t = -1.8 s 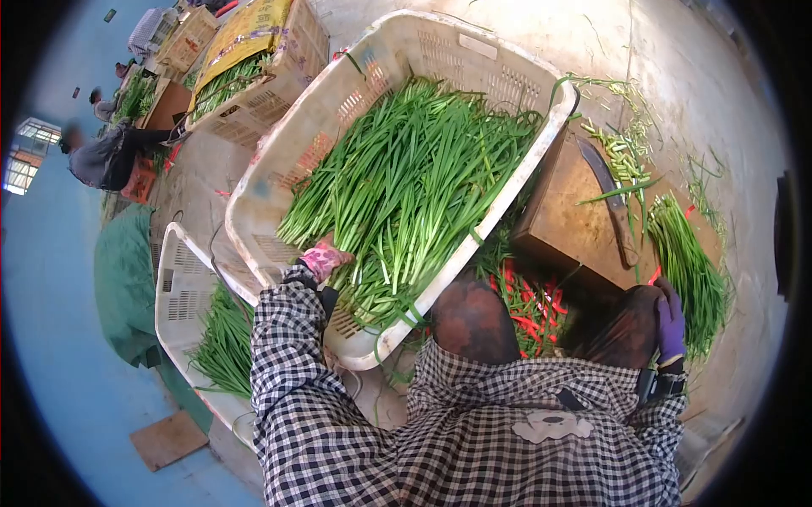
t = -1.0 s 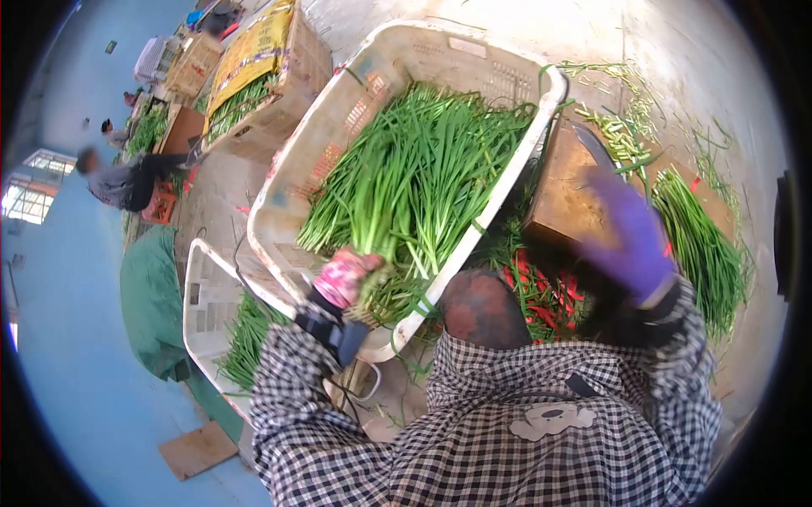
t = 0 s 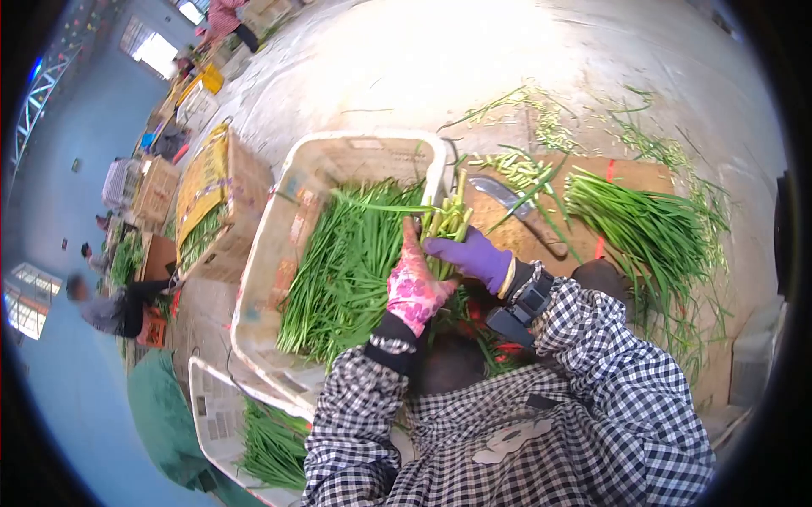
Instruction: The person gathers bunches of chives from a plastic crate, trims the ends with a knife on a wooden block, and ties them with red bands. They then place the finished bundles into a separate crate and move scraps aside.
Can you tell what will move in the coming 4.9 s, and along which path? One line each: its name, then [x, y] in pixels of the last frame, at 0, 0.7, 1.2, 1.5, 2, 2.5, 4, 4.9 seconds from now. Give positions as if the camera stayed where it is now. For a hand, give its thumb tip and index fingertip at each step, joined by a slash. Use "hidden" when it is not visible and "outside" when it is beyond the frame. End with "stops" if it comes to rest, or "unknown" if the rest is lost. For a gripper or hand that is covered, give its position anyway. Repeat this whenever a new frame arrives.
bunch of green chives: [431, 273] [380, 283] [387, 292] [392, 297] [386, 289] [270, 232] [487, 175] [380, 333]
knife with wooden handle: [518, 209] [507, 190] [496, 242] [490, 241] [496, 236] [531, 207] stops
left hand: [454, 277]/[404, 218] [464, 260]/[462, 253] [462, 262]/[460, 253] [462, 256]/[462, 253] [469, 270]/[457, 250] [190, 218]/[198, 188] [440, 289]/[389, 262] [359, 305]/[372, 310]
right hand: [427, 244]/[421, 228] [526, 215]/[524, 193] [517, 270]/[520, 256] [516, 267]/[515, 256] [521, 257]/[521, 246] [521, 298]/[503, 303] [466, 174]/[453, 148] [577, 330]/[578, 302]

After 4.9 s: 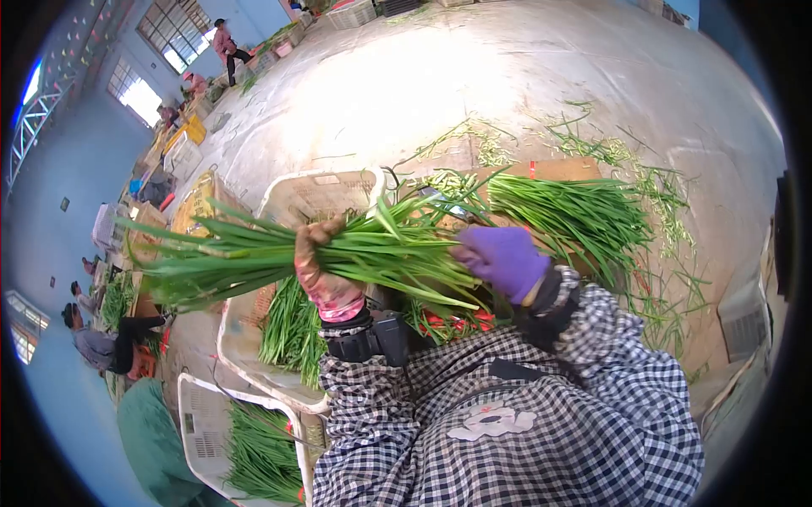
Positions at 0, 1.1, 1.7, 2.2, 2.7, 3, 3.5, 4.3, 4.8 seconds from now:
bunch of green chives: [311, 253] [390, 255] [404, 256] [386, 269] [411, 269] [387, 263] [378, 272] [382, 280] [397, 281]
left hand: [298, 232]/[306, 238] [320, 232]/[331, 240] [332, 226]/[346, 229] [310, 244]/[318, 258] [341, 233]/[352, 237] [320, 234]/[329, 243] [307, 248]/[315, 253] [314, 248]/[323, 252] [335, 239]/[343, 242]
right hand: [462, 259]/[463, 243] [559, 268]/[557, 288] [516, 309]/[519, 250] [611, 335]/[623, 298] [540, 334]/[534, 335] [617, 334]/[626, 310] [539, 323]/[538, 333] [598, 335]/[600, 341] [537, 310]/[537, 316]

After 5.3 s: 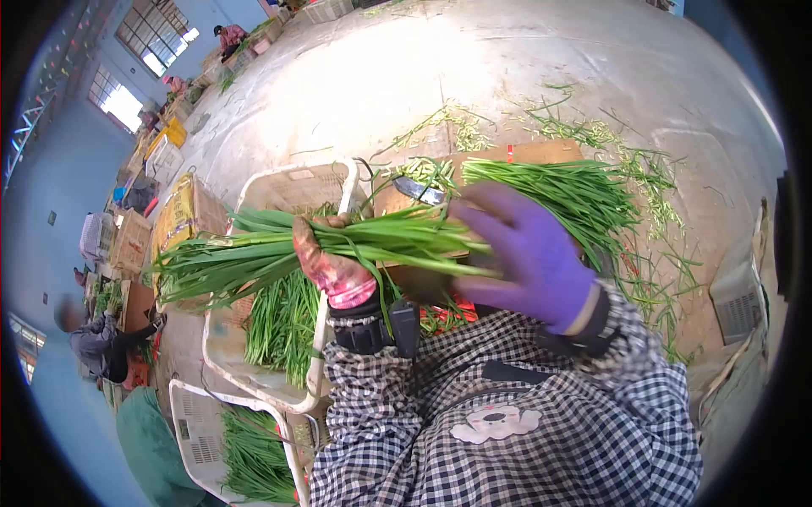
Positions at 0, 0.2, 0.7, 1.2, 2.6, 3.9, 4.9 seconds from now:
bunch of green chives: [330, 247] [291, 262] [332, 245] [287, 269] [442, 283] [447, 294] [478, 300]
left hand: [291, 221]/[312, 227] [266, 237]/[290, 243] [284, 218]/[298, 235] [228, 267]/[251, 267] [471, 320]/[469, 305] [476, 333]/[475, 307] [490, 346]/[493, 331]
right hand: [474, 280]/[472, 210] [426, 271]/[428, 254] [516, 269]/[514, 243] [516, 309]/[521, 309] [483, 214]/[482, 209] [620, 207]/[612, 191] [529, 208]/[515, 204]

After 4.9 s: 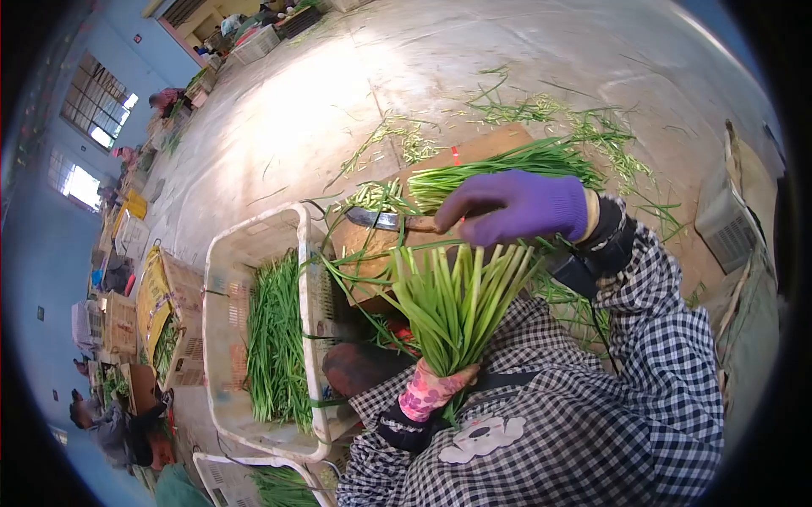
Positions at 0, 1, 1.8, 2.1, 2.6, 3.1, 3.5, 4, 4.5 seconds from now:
bunch of green chives: [450, 323] [502, 340] [490, 331] [487, 346] [497, 345] [473, 321] [479, 311] [486, 316] [452, 320]
left hand: [475, 365]/[474, 349] [479, 384]/[494, 353] [486, 381]/[490, 355] [490, 392]/[499, 361] [491, 392]/[501, 369] [485, 360]/[483, 333] [483, 361]/[482, 330] [477, 350]/[484, 324] [469, 369]/[470, 350]
right hand: [466, 236]/[455, 228] [499, 307]/[469, 305] [629, 234]/[623, 212] [542, 305]/[501, 283] [586, 208]/[581, 214] [470, 288]/[487, 275] [519, 280]/[523, 278] [522, 326]/[517, 328] [659, 227]/[662, 225]

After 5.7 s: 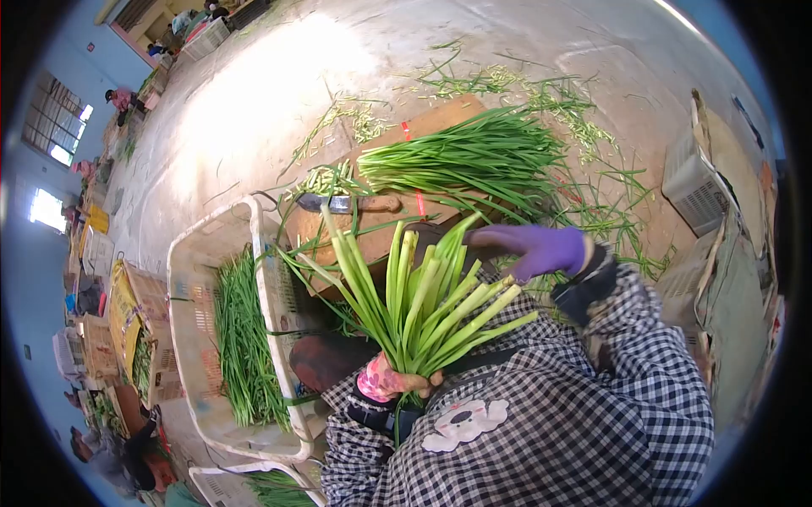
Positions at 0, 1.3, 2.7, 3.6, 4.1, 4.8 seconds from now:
bunch of green chives: [412, 323] [389, 316] [362, 373] [238, 371] [81, 412] [230, 244]
left hand: [429, 384]/[441, 352] [433, 342]/[430, 326] [347, 302]/[346, 284] [139, 335]/[156, 288] [62, 361]/[48, 307] [190, 436]/[166, 424]
right hand: [501, 270]/[468, 235] [356, 309]/[334, 281] [347, 358]/[330, 330] [268, 381]/[261, 371] [202, 322]/[149, 218] [238, 277]/[239, 245]

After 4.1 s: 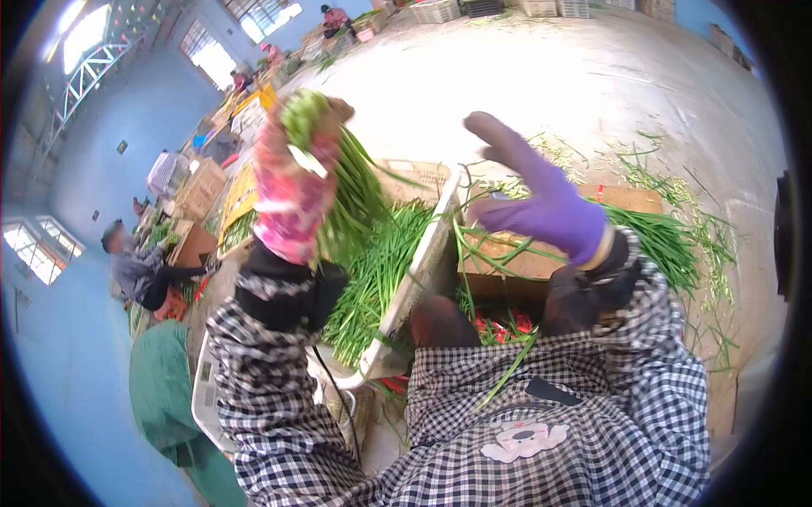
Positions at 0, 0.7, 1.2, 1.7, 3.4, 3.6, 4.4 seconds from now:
bunch of green chives: [343, 184] [480, 189] [454, 220] [442, 249] [598, 235] [615, 218] [604, 225]
bunch of green chives: hidden hidden hidden hidden hidden [373, 240] [328, 271]
left hand: [325, 139]/[327, 97] [274, 299]/[258, 276] [390, 217]/[363, 197] [266, 308]/[258, 286] [577, 211]/[576, 217] [603, 215]/[597, 218] [324, 312]/[295, 298]
right hand: [481, 215]/[479, 124] [472, 211]/[480, 191] [461, 244]/[472, 214] [452, 266]/[458, 242] [602, 229]/[606, 213] [599, 221]/[602, 195] unknown

